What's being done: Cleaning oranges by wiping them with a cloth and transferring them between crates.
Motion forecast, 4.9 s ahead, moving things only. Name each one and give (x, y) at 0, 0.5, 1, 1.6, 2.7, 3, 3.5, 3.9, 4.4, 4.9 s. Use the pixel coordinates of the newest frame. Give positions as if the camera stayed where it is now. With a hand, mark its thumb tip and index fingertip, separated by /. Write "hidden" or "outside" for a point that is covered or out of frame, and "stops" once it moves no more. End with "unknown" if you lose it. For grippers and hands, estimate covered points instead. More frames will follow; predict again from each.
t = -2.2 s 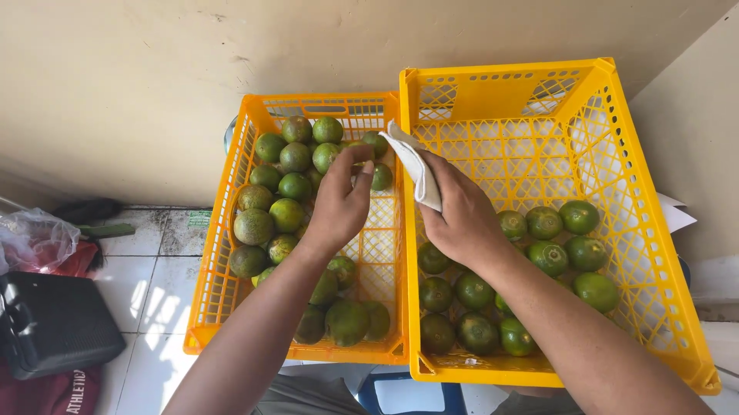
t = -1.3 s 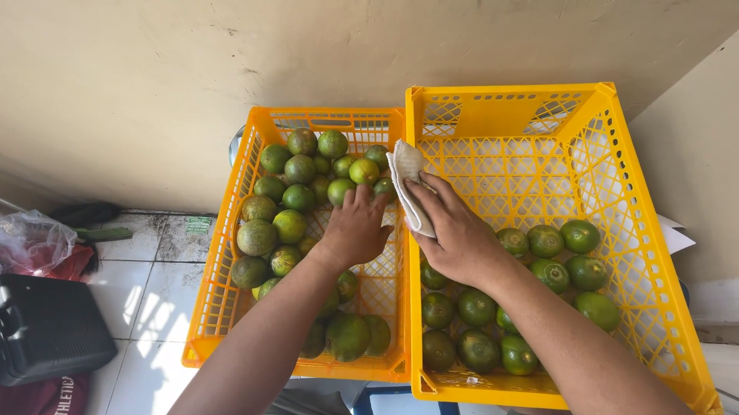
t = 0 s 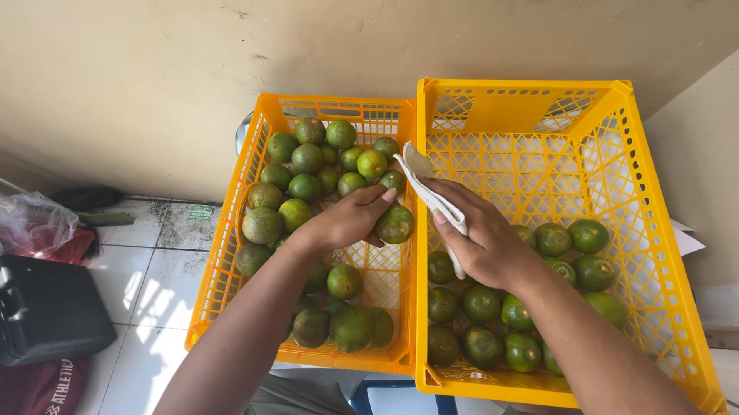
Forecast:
white cloth with black print: (430, 194) (429, 189) (439, 192) (453, 203) (448, 201) stops
green orange: (394, 224) (394, 218) (411, 192) (421, 181) (427, 190) (428, 191) (429, 191) (430, 191) (424, 188) (424, 195)
left hand: (390, 190)/(396, 205) (397, 192)/(400, 201) (406, 186)/(413, 174) (404, 186)/(416, 156) (416, 197)/(425, 165) (418, 199)/(426, 166) (421, 200)/(428, 167) (422, 200)/(429, 167) (408, 187)/(417, 166) (403, 183)/(414, 170)
right hand: (441, 210)/(417, 180) (440, 210)/(417, 184) (434, 214)/(426, 165) (490, 204)/(435, 153) (462, 200)/(439, 154) (459, 202)/(439, 153) (459, 201)/(441, 153) (457, 202)/(440, 154) (438, 213)/(442, 158) (437, 214)/(437, 166)

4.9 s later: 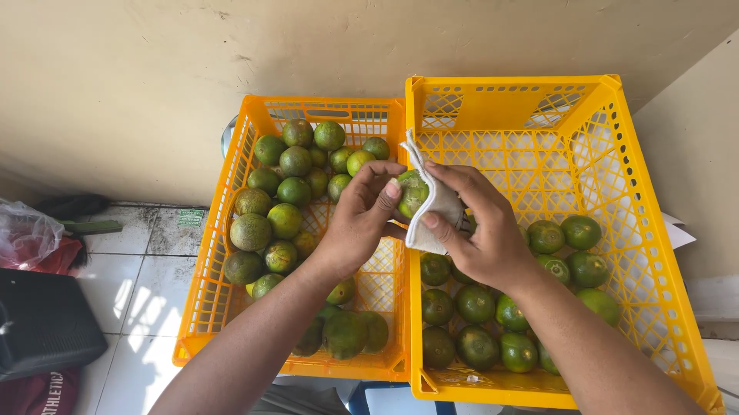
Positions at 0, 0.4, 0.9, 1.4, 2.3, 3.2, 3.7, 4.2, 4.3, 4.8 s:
left hand: (392, 184)/(404, 170) (414, 206)/(418, 163) (417, 202)/(422, 172) (409, 197)/(407, 174) (405, 199)/(416, 165) (407, 200)/(410, 173) (412, 212)/(421, 161) (401, 199)/(404, 175) (411, 206)/(414, 173) (390, 184)/(401, 166)
right hand: (427, 213)/(426, 164) (448, 206)/(439, 160) (435, 212)/(433, 161) (427, 212)/(428, 161) (433, 215)/(432, 159) (423, 214)/(427, 156) (428, 216)/(429, 158) (418, 220)/(414, 165) (424, 216)/(420, 158) (424, 216)/(429, 156)

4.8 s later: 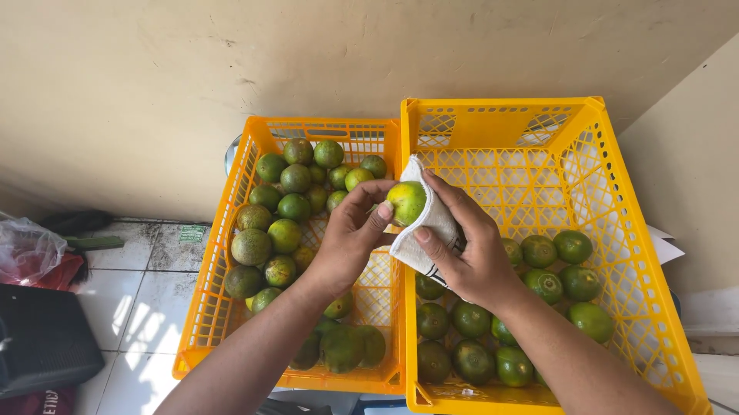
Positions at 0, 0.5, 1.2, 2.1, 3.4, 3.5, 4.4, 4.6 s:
green orange: (408, 203) (410, 206) (411, 202) (410, 209) (410, 210) (405, 214) stops
left hand: (387, 202)/(398, 185) (399, 220)/(408, 178) (394, 218)/(400, 178) (393, 221)/(407, 186) (400, 221)/(407, 183) (387, 209)/(395, 180) (407, 235)/(411, 200) (405, 235)/(409, 190)

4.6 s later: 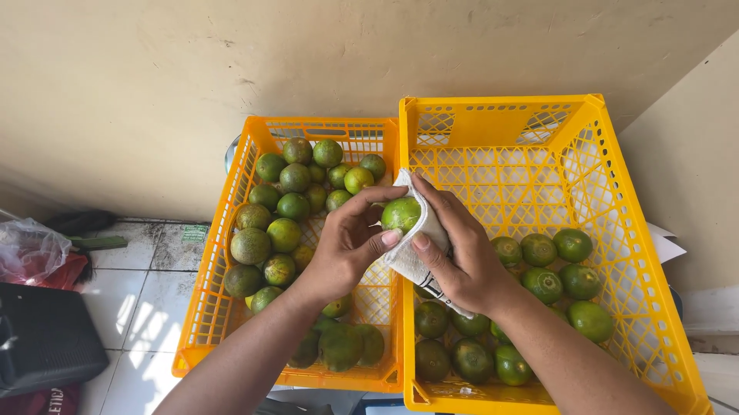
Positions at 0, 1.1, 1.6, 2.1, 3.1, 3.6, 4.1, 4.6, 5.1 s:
left hand: (400, 234)/(403, 190) (397, 222)/(399, 189) (399, 225)/(407, 193) (370, 203)/(386, 193) (386, 218)/(396, 183) (378, 209)/(395, 183) (400, 224)/(396, 191) (393, 223)/(395, 192) (395, 227)/(398, 180)
right hand: (419, 238)/(412, 176) (417, 235)/(422, 172) (414, 240)/(418, 175) (403, 245)/(407, 182) (410, 240)/(418, 172) (405, 238)/(417, 173) (419, 235)/(406, 182) (416, 239)/(409, 183) (428, 222)/(410, 189)

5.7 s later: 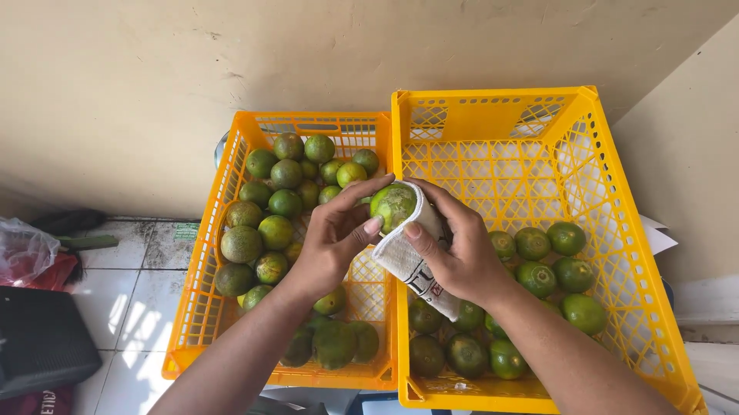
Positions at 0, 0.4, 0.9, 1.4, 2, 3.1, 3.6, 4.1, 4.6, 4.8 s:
white cloth with black print: (416, 248) (413, 239) (413, 241) (416, 241) (411, 244) (408, 256) (407, 232) (407, 254) (410, 237) (416, 240)
left hand: (381, 215)/(391, 182) (372, 203)/(382, 187) (366, 202)/(373, 184) (388, 219)/(396, 181) (373, 206)/(386, 187) (385, 217)/(398, 189) (380, 207)/(391, 192) (373, 215)/(379, 172) (379, 210)/(379, 190) (387, 220)/(392, 183)
right hand: (410, 230)/(403, 184) (394, 241)/(403, 179) (394, 237)/(407, 175) (395, 238)/(406, 177) (391, 243)/(396, 182) (407, 240)/(400, 188) (394, 239)/(408, 178) (412, 227)/(406, 171) (393, 243)/(403, 182) (400, 236)/(412, 174)

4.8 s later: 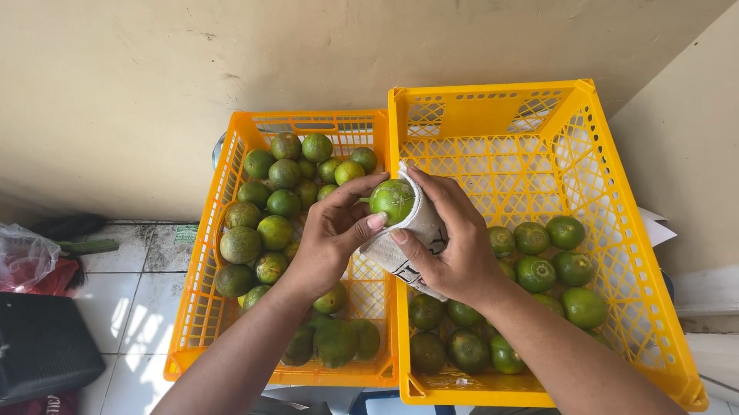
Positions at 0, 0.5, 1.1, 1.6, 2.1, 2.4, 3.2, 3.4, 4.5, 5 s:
left hand: (383, 216)/(388, 178) (364, 200)/(379, 191) (380, 215)/(387, 184) (393, 216)/(392, 185) (360, 194)/(380, 193) (374, 201)/(391, 189) (382, 213)/(397, 190) (376, 207)/(384, 184) (374, 207)/(384, 187) (373, 201)/(375, 194)
right hand: (396, 232)/(407, 169) (387, 242)/(391, 180) (398, 230)/(402, 170) (396, 230)/(399, 167) (387, 238)/(395, 173) (395, 229)/(402, 170) (397, 229)/(403, 166) (398, 231)/(416, 174) (397, 234)/(403, 179) (390, 240)/(397, 184)

